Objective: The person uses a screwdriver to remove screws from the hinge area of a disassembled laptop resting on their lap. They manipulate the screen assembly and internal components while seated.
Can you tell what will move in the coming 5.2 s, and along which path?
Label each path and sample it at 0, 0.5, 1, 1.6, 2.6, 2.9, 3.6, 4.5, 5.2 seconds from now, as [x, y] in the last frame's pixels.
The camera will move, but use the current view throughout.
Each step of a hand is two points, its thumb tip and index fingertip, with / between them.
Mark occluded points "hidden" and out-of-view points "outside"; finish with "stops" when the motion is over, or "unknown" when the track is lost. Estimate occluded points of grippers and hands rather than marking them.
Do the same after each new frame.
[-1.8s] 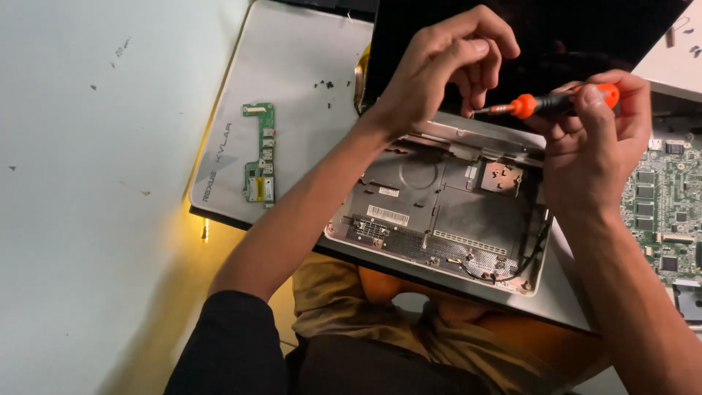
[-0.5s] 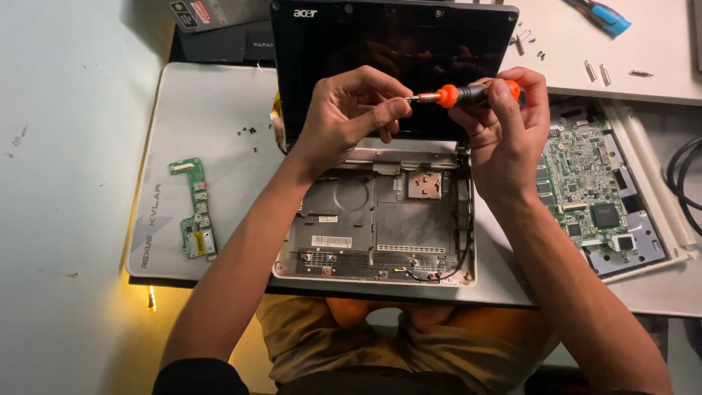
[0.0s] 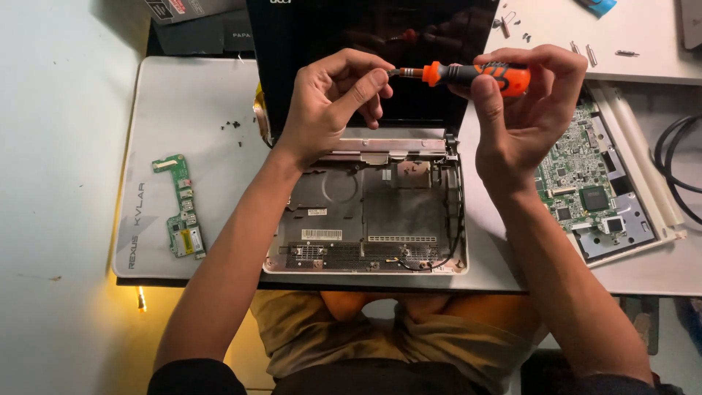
orange and black screwdriver: [463, 75] [456, 79] [450, 81] [469, 80] [463, 86] [453, 93] [458, 123] [493, 136] [480, 136]
left hand: [383, 79]/[391, 76] [376, 73]/[389, 77] [386, 84]/[393, 76] [384, 89]/[383, 98] [386, 98]/[391, 102] [378, 99]/[382, 104] [396, 125]/[387, 134] [421, 167]/[422, 144] [419, 165]/[414, 145]
right hand: [484, 77]/[522, 64] [469, 86]/[516, 75] [469, 88]/[515, 74] [496, 77]/[536, 58] [478, 78]/[518, 61] [464, 92]/[489, 79] [455, 130]/[460, 111] [477, 138]/[489, 128] [466, 142]/[476, 128]

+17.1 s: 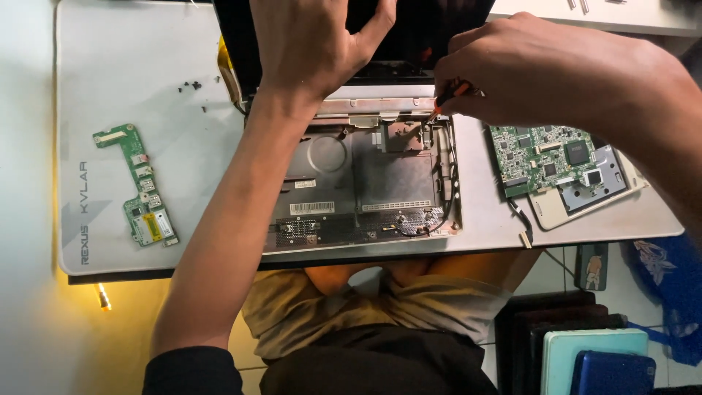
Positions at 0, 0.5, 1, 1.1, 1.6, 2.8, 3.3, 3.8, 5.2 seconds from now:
orange and black screwdriver: [451, 92] [439, 105] [440, 104] [437, 95] [424, 93] hidden hidden hidden [518, 4]
Acer laptop with black hinged screen: [367, 38] [367, 38] [367, 38] [367, 38] [367, 38] [367, 38] [367, 38] [367, 38] [336, 33]
right hand: [451, 108]/[445, 97] [461, 91]/[453, 95] [442, 109]/[466, 97] [439, 105]/[473, 97] [442, 105]/[462, 109] [441, 104]/[474, 116] [438, 113]/[469, 113] [435, 118]/[461, 119] outside/[497, 10]

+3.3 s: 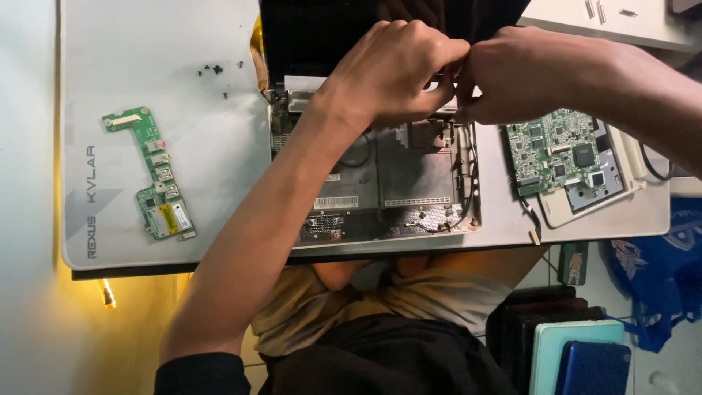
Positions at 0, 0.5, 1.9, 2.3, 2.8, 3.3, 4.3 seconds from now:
orange and black screwdriver: hidden hidden [548, 6] [573, 8] [558, 5] outside [570, 43]
Acer laptop with black hinged screen: [378, 22] [378, 22] [357, 21] [360, 19] [362, 17] [379, 6] [414, 15]
left hand: [439, 77]/[436, 75] [455, 78]/[435, 74] [426, 150]/[436, 113] [425, 143]/[437, 119] [424, 133]/[437, 116] [444, 251]/[457, 132] [458, 268]/[456, 152]
right hand: [462, 109]/[492, 111] [461, 113]/[486, 116] outside/[527, 10] [530, 0]/[546, 36] outside/[531, 30] [516, 6]/outside [517, 55]/[521, 31]

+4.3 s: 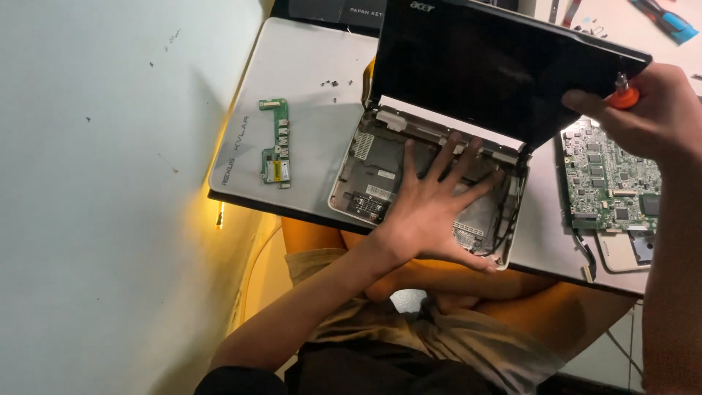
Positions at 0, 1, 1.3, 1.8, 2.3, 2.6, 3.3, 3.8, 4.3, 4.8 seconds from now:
orange and black screwdriver: [623, 95] [624, 118] [613, 164] [618, 87] [601, 82] [609, 110] [611, 85] [594, 81] [609, 140] [606, 94]
Acer laptop with black hinged screen: [488, 71] [492, 80] [476, 116] [484, 71] [478, 71] [479, 75] [476, 75] [470, 76] [468, 88] [482, 63]
right hand: [571, 102]/[578, 85] [565, 123]/[584, 100] [556, 150]/[574, 141] [569, 95]/[591, 111] [555, 82]/[588, 105] [557, 112]/[573, 104] [564, 90]/[574, 92] [552, 81]/[579, 100] [551, 135]/[583, 132] [561, 93]/[594, 120]

